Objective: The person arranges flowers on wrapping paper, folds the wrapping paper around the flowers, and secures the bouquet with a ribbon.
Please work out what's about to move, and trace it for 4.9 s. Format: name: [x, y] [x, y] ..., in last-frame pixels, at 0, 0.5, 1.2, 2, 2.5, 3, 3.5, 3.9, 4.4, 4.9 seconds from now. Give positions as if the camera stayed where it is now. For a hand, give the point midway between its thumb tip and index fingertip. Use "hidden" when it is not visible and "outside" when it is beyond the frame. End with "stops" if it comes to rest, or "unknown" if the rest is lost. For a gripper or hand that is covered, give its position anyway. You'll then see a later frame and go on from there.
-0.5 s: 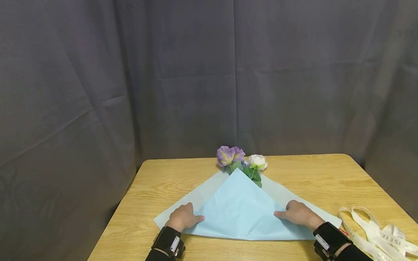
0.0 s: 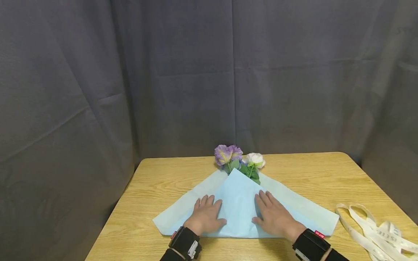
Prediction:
left hand: [223, 206] [226, 214] unknown
right hand: [253, 203] [242, 212] [237, 226] [247, 232] [258, 232] [275, 231] [284, 233] [286, 233] [299, 233] [283, 226]

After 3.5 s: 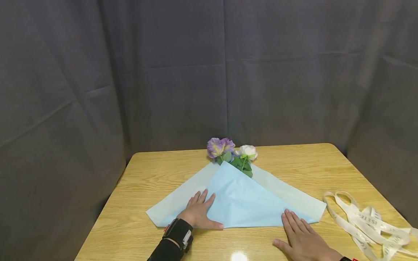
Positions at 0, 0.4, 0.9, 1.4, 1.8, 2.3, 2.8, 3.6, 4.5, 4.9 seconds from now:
right hand: [274, 221] [276, 221] [289, 221] [273, 215] [242, 218] stops

